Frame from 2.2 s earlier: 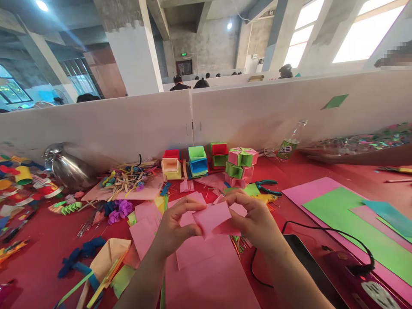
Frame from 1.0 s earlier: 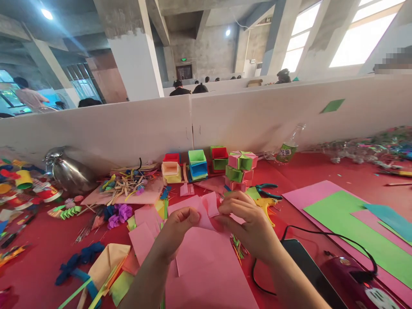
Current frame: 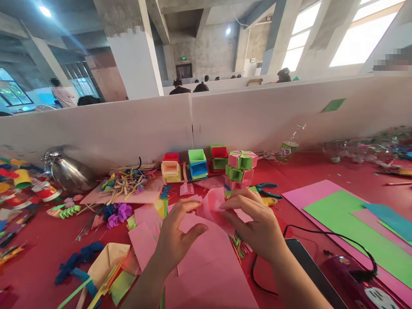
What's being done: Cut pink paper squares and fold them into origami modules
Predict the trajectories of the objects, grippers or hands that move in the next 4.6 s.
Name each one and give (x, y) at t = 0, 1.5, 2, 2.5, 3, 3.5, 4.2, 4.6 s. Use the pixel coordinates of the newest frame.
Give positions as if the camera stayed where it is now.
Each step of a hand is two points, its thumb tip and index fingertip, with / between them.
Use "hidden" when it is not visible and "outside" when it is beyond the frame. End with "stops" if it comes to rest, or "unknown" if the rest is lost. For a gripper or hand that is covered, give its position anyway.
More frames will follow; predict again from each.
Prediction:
folded pink paper square: (214, 208) (211, 216) (212, 222) (210, 222) (210, 228) (207, 225) (208, 232) (206, 229)
left hand: (203, 220)/(201, 206) (197, 223)/(204, 207) (195, 223)/(197, 218) (196, 219)/(197, 217) (203, 228)/(209, 222) (201, 225)/(205, 224) (215, 246)/(214, 218) (208, 230)/(213, 221)
right hand: (223, 206)/(221, 211) (222, 216)/(219, 220) (227, 216)/(223, 228) (222, 214)/(219, 228) (218, 219)/(216, 231) (216, 221)/(219, 230) (214, 225)/(213, 232) (212, 226)/(212, 231)

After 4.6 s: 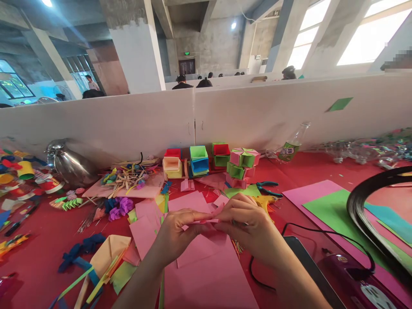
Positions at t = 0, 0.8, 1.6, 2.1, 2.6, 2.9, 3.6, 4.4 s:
folded pink paper square: (207, 224) (206, 220) (204, 218) (206, 219) (206, 221) (212, 222) (215, 220) (210, 224)
left hand: (209, 224)/(215, 217) (201, 213)/(208, 211) (198, 211)/(202, 207) (195, 218)/(200, 214) (198, 214)/(199, 211) (188, 205)/(201, 218) (197, 210)/(191, 216) (211, 224)/(211, 229)
right hand: (214, 221)/(214, 226) (211, 217)/(213, 224) (209, 218)/(214, 211) (212, 217)/(209, 213) (214, 216)/(217, 224) (220, 213)/(230, 222) (223, 214)/(230, 222) (213, 220)/(226, 231)

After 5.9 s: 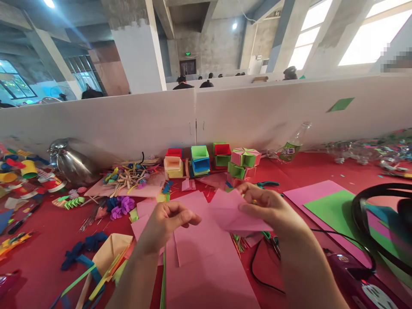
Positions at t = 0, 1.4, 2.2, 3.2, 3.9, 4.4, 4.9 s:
folded pink paper square: (233, 213) (205, 213) (195, 202) (201, 203) (206, 242) (201, 287) (204, 286)
left hand: (194, 211)/(197, 219) (198, 202)/(197, 205) (184, 195)/(181, 186) (191, 198)/(189, 185) (202, 249)/(209, 250) (192, 298)/(202, 296) outside/(207, 291)
right hand: (237, 205)/(251, 213) (207, 215)/(208, 187) (213, 207)/(213, 213) (214, 209)/(212, 191) (215, 244)/(213, 252) (215, 297)/(203, 291) (221, 304)/(207, 293)

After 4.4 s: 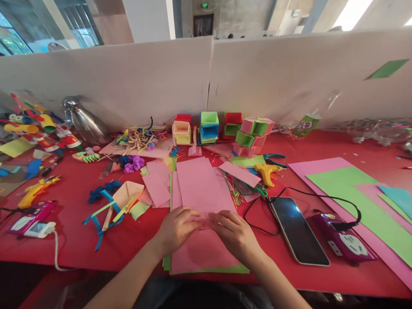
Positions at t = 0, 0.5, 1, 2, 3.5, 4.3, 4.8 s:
left hand: (196, 227)/(204, 226) (201, 250)/(207, 226) (200, 255)/(207, 230) (201, 243)/(205, 232) (198, 228)/(199, 231) (195, 223)/(196, 227) (195, 224)/(194, 228)
right hand: (215, 227)/(205, 223) (218, 234)/(208, 226) (213, 222)/(205, 213) (211, 230)/(206, 231) (211, 227)/(208, 229) (210, 224)/(211, 225) (211, 223)/(210, 225)

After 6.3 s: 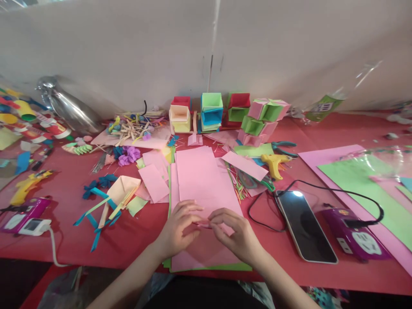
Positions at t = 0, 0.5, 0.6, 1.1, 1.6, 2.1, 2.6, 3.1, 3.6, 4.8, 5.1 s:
folded pink paper square: (205, 223) (206, 224) (205, 227) (202, 236) (205, 230) (209, 239) (208, 233) (205, 213) (218, 172) (207, 169) (208, 170)
pink paper strip: (245, 166) (245, 166) (245, 166) (245, 166) (245, 166) (245, 166) (245, 166) (245, 166) (242, 163) (232, 164) (232, 164)
green-handled scissors: (261, 181) (261, 181) (261, 181) (261, 181) (261, 181) (261, 181) (261, 181) (261, 181) hidden (249, 172) (250, 176)
left hand: (201, 230)/(204, 222) (204, 217)/(206, 223) (205, 217)/(206, 224) (205, 227)/(205, 231) (211, 230)/(213, 231) (209, 236)/(211, 246) (207, 226)/(205, 236) (210, 210)/(206, 223) (214, 168)/(208, 177) (202, 165)/(199, 175) (205, 167)/(201, 176)
right hand: (214, 223)/(210, 228) (211, 220)/(206, 219) (213, 223)/(201, 218) (224, 237)/(205, 223) (215, 230)/(208, 222) (215, 238)/(208, 242) (218, 228)/(210, 230) (213, 208)/(209, 214) (241, 172)/(246, 158) (252, 169)/(246, 167) (254, 174)/(253, 176)

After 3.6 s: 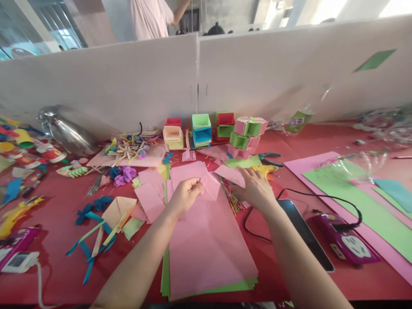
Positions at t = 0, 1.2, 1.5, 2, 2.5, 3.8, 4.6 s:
folded pink paper square: (209, 186) (199, 184) (201, 184) (211, 193) (209, 186) (198, 148) (204, 150)
pink paper strip: (232, 176) (219, 180) (219, 180) (219, 180) (219, 180) hidden hidden
green-handled scissors: hidden (239, 184) (242, 188) (242, 185) (257, 163) (216, 192) (216, 193)
left hand: (206, 183)/(201, 192) (194, 181)/(193, 191) (197, 182)/(195, 192) (209, 189)/(205, 199) (202, 184)/(202, 192) (190, 146)/(190, 160) (197, 151)/(196, 166)
right hand: (232, 185)/(235, 171) (242, 181)/(237, 179) (245, 185)/(244, 187) (243, 187)/(245, 184) (261, 170)/(266, 161) (206, 207)/(219, 202) (206, 206)/(217, 204)

